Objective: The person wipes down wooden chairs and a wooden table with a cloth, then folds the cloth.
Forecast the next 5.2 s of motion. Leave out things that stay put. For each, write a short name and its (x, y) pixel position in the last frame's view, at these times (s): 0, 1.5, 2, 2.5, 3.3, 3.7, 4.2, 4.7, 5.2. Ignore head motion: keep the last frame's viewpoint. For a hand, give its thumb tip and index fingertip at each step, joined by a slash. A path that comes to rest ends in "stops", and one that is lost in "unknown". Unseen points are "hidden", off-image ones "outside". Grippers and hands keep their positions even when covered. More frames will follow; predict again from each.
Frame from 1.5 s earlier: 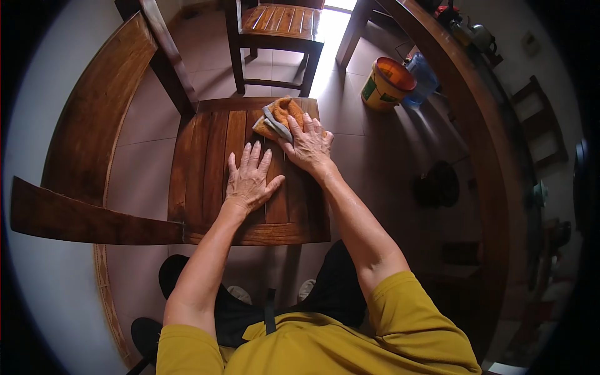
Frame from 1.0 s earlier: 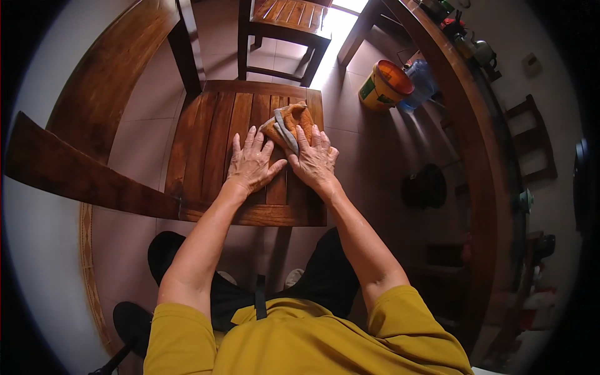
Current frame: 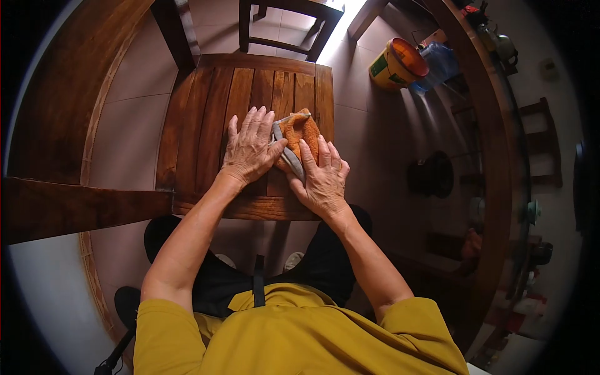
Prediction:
orange cloth with gray trim: (297, 139) hidden (296, 149) (290, 156) (279, 169) (256, 233) (271, 224) (281, 219) (288, 215)
left hand: (283, 142)/(270, 111) (289, 162)/(286, 136) (286, 160)/(281, 132) (285, 163)/(282, 138) (258, 189)/(254, 170) (235, 170)/(229, 151) (239, 171)/(233, 154) (238, 175)/(232, 155) (234, 172)/(227, 152)
right hand: (293, 177)/(304, 142) (287, 165)/(297, 135) (286, 162)/(297, 133) unknown

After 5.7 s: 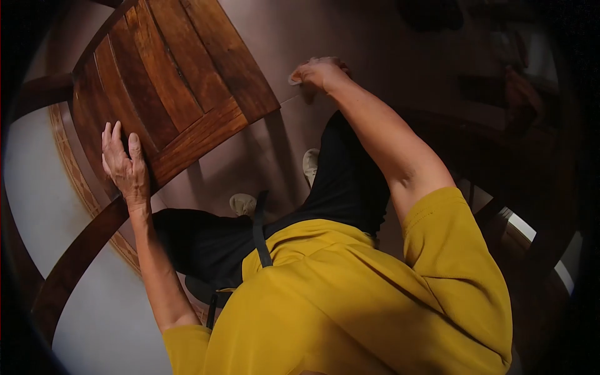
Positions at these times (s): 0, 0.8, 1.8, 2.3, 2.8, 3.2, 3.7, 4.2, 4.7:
orange cloth with gray trim: (309, 82) (254, 55) (246, 39) (267, 74) (289, 52) outside outside (252, 22) hidden
left hand: (131, 136)/(117, 121) (151, 45)/(138, 23) (167, 38)/(146, 12) (164, 34)/(145, 11) (167, 33)/(143, 13) stops
right hand: (317, 97)/(309, 84) (256, 69)/(247, 62) (244, 62)/(241, 51) (271, 91)/(264, 92) (276, 49)/(262, 40) outside outside (253, 61)/(263, 36) unknown

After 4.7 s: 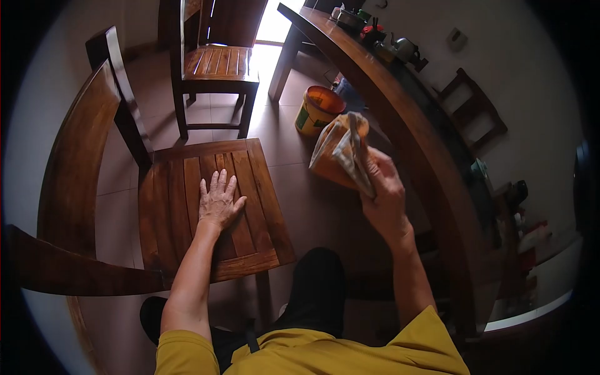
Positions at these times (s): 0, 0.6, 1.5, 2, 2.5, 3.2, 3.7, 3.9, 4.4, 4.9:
orange cloth with gray trim: (342, 153) (369, 120) (491, 263) (493, 255) (497, 258) (489, 258) (481, 264) (476, 264) (471, 265) (479, 264)
right hand: (366, 180)/(360, 147) (389, 131)/(378, 122) (489, 283)/(489, 270) (489, 270)/(488, 266) (483, 272)/(485, 266) (483, 273)/(487, 264) (475, 281)/(487, 264) (471, 281)/(486, 264) (461, 288)/(481, 266) (468, 284)/(483, 267)

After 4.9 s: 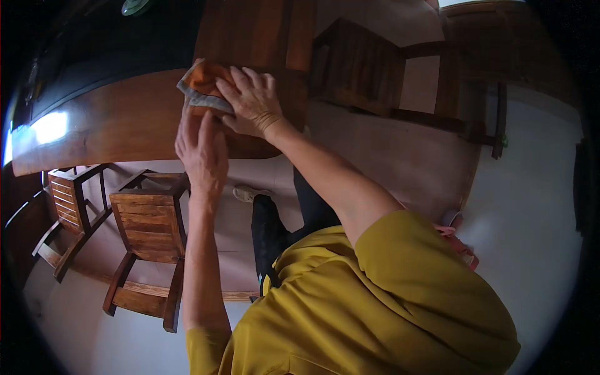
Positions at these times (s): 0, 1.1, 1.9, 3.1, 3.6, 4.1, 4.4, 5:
orange cloth with gray trim: (208, 87) (343, 104) (337, 42) (340, 81) (357, 89) (396, 84) (385, 46) (355, 29)
left hand: (218, 135)/(209, 111) (370, 133)/(355, 106) (345, 60)/(346, 46) (344, 101)/(345, 84) (362, 110)/(364, 102) (405, 88)/(408, 78) (387, 60)/(382, 51) (357, 38)/(347, 29)
right hand: (223, 115)/(218, 81) (358, 128)/(351, 114) (349, 63)/(344, 50) (340, 100)/(340, 88) (361, 108)/(362, 96) (384, 94)/(393, 93) (380, 55)/(392, 50) (360, 42)/(360, 27)

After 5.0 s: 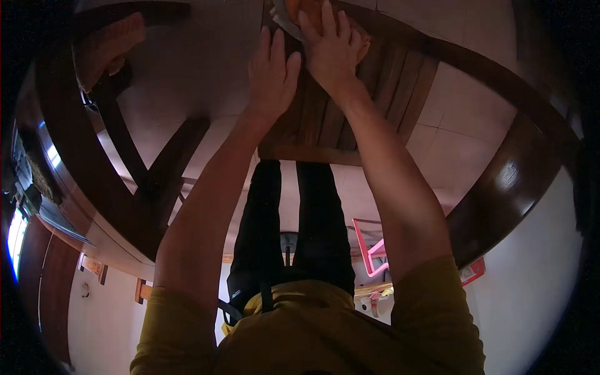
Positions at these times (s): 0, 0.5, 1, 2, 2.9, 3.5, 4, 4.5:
orange cloth with gray trim: (309, 17) (286, 30) (272, 146) (289, 301) (341, 331) (369, 327) (376, 336) (387, 321)
left hand: (296, 57)/(277, 33) (280, 112)/(266, 87) (274, 189)/(269, 176) (255, 317)/(241, 283) (336, 341)/(341, 326) (369, 333)/(365, 329) (377, 336)/(374, 328) (385, 328)/(383, 318)
right hand: (324, 41)/(321, 11) (311, 66)/(288, 39) (308, 166)/(284, 151) (302, 317)/(297, 289) (366, 335)/(363, 314) (380, 328)/(384, 316) (370, 349)/(381, 331) (377, 328)/(384, 315)

